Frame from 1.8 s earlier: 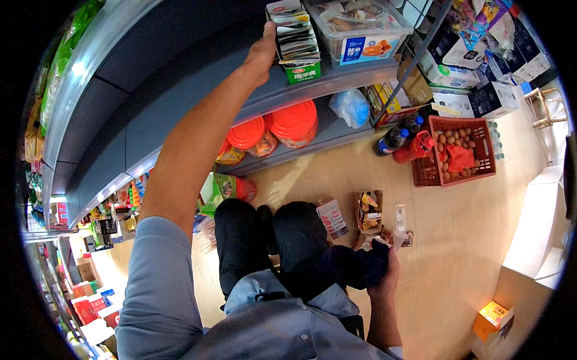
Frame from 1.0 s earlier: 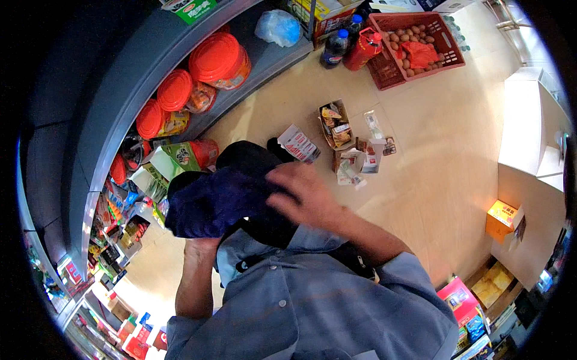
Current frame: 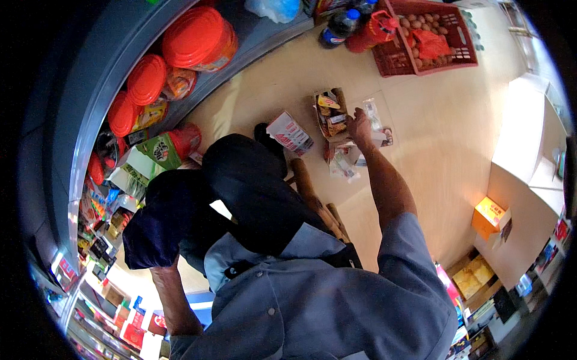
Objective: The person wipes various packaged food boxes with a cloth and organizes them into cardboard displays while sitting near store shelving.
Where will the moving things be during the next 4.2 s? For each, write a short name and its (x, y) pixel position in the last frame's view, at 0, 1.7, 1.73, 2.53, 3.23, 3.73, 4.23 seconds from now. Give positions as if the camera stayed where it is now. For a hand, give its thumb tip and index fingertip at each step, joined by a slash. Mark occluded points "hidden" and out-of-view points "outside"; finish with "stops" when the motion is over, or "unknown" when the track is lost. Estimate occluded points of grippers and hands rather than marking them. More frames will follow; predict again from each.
dark blue cloth: (153, 234) (204, 330) (204, 330) (204, 330) (204, 330) (204, 330) (221, 265)
yellow cardboard snack display box: (331, 113) (210, 205) (209, 206) (226, 191) (237, 193) (232, 189) (168, 190)
yellow snack packet: hidden (224, 265) (224, 265) (216, 297) (219, 327) (187, 353) (187, 353)
left hand: (172, 229)/(160, 217) (198, 294)/(180, 229) (200, 297)/(181, 230) (216, 274)/(198, 220) (225, 272)/(205, 219) (218, 271)/(204, 219) (182, 264)/(168, 219)
right hand: (347, 114)/(355, 107) (202, 248)/(224, 236) (197, 250)/(219, 237) (248, 269)/(211, 263) (268, 265)/(279, 240) (257, 290)/(256, 281) (232, 269)/(233, 230)

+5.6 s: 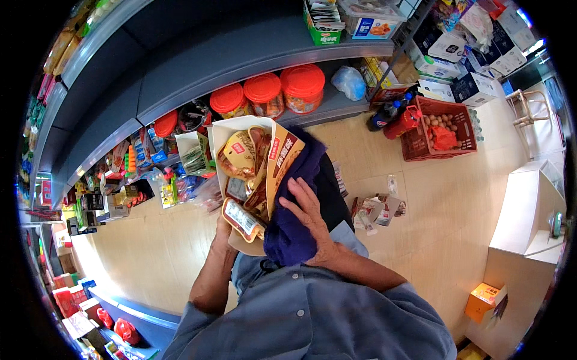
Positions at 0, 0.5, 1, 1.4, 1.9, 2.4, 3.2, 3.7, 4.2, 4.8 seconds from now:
dark blue cloth: (294, 205) (301, 153) (312, 180) (289, 201) (269, 205) (322, 215) (276, 223) (260, 256) (341, 261) (302, 249)
yellow cardboard snack display box: (255, 180) (275, 226) (272, 234) (225, 196) (212, 196) (249, 204) (287, 213) (280, 195) (261, 182) (232, 194)
left hand: (222, 197)/(244, 183) (230, 216)/(257, 209) (211, 228)/(239, 207) (166, 228)/(191, 201) (193, 233)/(209, 216) (229, 210)/(248, 201) (286, 212)/(299, 197) (269, 193)/(289, 185) (240, 185)/(268, 175) (219, 196)/(252, 187)
right hand: (275, 239)/(282, 193) (290, 158)/(275, 160) (314, 186)/(294, 192) (287, 208)/(278, 195) (261, 223)/(260, 196) (322, 231)/(320, 217) (296, 241)/(275, 218) (323, 282)/(302, 254) (401, 222)/(389, 225) (321, 237)/(313, 213)

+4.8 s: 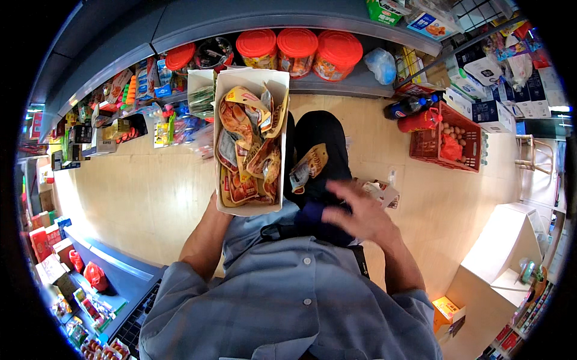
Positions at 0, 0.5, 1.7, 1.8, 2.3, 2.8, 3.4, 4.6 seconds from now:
yellow cardboard snack display box: (251, 142) (268, 157) (295, 168) stops
yellow snack packet: (308, 167) (342, 137) (369, 172) (343, 181) (318, 149) (321, 148) (324, 152) (329, 157)
left hand: (229, 143)/(266, 140) (235, 149)/(264, 146) (254, 179)/(233, 146) (292, 207)/(266, 145) (314, 172)/(308, 168) (315, 174)/(313, 171) (319, 176)/(317, 174) (308, 184)/(310, 176)
right hand: (333, 210)/(331, 183) (346, 151)/(354, 149) (378, 158)/(375, 146) (349, 170)/(350, 151) (326, 164)/(319, 137) (329, 159)/(325, 132) (361, 131)/(335, 128) (373, 125)/(343, 130)

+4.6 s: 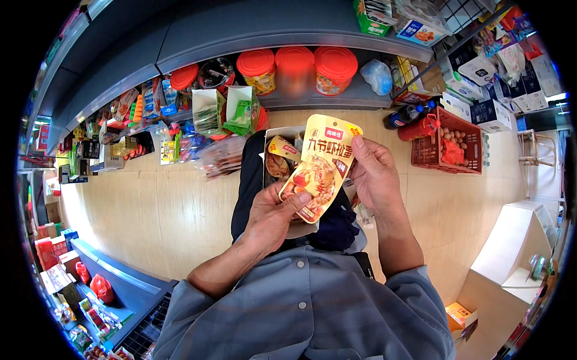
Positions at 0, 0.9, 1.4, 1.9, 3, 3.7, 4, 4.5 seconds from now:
yellow snack packet: (321, 167) (329, 177) (330, 176) (349, 177) (364, 164) (386, 162) (373, 174) (352, 190)
yellow snack packet: hidden (284, 156) (284, 156) (284, 156) (285, 160) (365, 185) (365, 210) hidden
yellow snack packet: hidden hidden hidden hidden (278, 205) (280, 204) (281, 201) (314, 193)
left hand: (305, 194)/(307, 187) (312, 196)/(316, 191) (313, 192)/(318, 189) (329, 209)/(322, 201) (278, 144)/(272, 139) (267, 215)/(282, 194) (262, 194)/(272, 186) (304, 171)/(313, 165)
right hand: (361, 134)/(334, 142) (365, 151)/(354, 171) (368, 153)/(353, 169) (365, 172)/(362, 156) (379, 166)/(369, 143) (403, 155)/(397, 138) (391, 169)/(378, 146) (365, 192)/(348, 155)

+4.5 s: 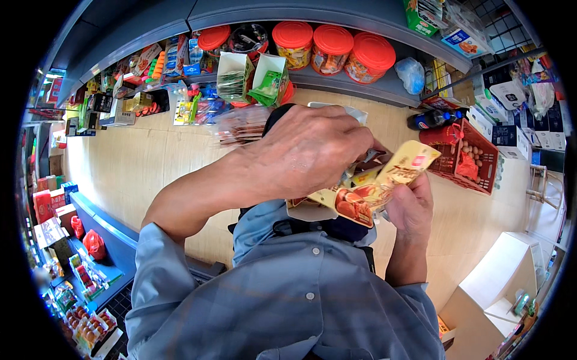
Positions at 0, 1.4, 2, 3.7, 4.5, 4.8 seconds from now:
yellow snack packet: (386, 183) (421, 202) (415, 189) (405, 207) (329, 184) hidden
yellow snack packet: hidden (425, 180) (415, 155) hidden hidden hidden
yellow snack packet: (350, 178) (375, 200) (371, 184) (349, 188) (301, 176) (324, 184)
yellow snack packet: hidden (326, 130) (332, 145) hidden hidden hidden
left hand: (343, 152)/(354, 148) (288, 138)/(299, 125) (317, 175)/(319, 169) (326, 224)/(337, 206) (289, 190)/(284, 179) (288, 200)/(291, 198)
right hand: (400, 187)/(387, 145) (437, 205)/(430, 168) (433, 187)/(426, 161) (430, 227)/(431, 174) (345, 181)/(340, 149) (360, 180)/(358, 153)

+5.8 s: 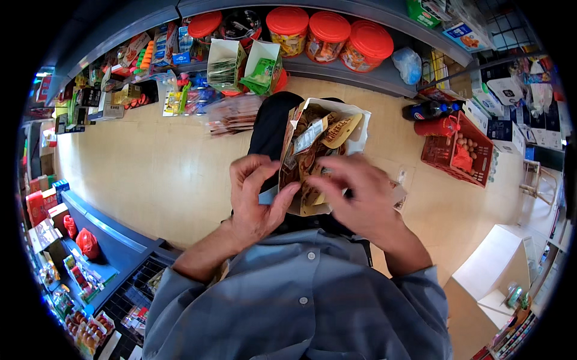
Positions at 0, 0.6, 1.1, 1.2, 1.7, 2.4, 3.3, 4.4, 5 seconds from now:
dark blue cloth: (350, 215) (350, 215) (350, 215) (350, 215) (324, 203) (270, 128) (299, 140) (316, 148) (323, 161)
yellow cardboard snack display box: (322, 153) (323, 155) (299, 146) (281, 142) (261, 134) (242, 138) (255, 185) (254, 145) (255, 153)
left hand: (298, 185)/(286, 162) (320, 142)/(315, 110) (268, 153)/(277, 125) (260, 141)/(274, 127) (231, 134)/(237, 127) (228, 154)/(228, 134) (212, 169)/(220, 158) (202, 111)/(225, 98) (197, 119)/(217, 112)
right hand: (326, 176)/(333, 164) (340, 138)/(365, 106) (322, 159)/(328, 130) (309, 162)/(327, 127) (335, 221)/(335, 196) (265, 163)/(258, 133) (291, 121)/(282, 115) (310, 131)/(309, 121) (317, 151)/(315, 136)

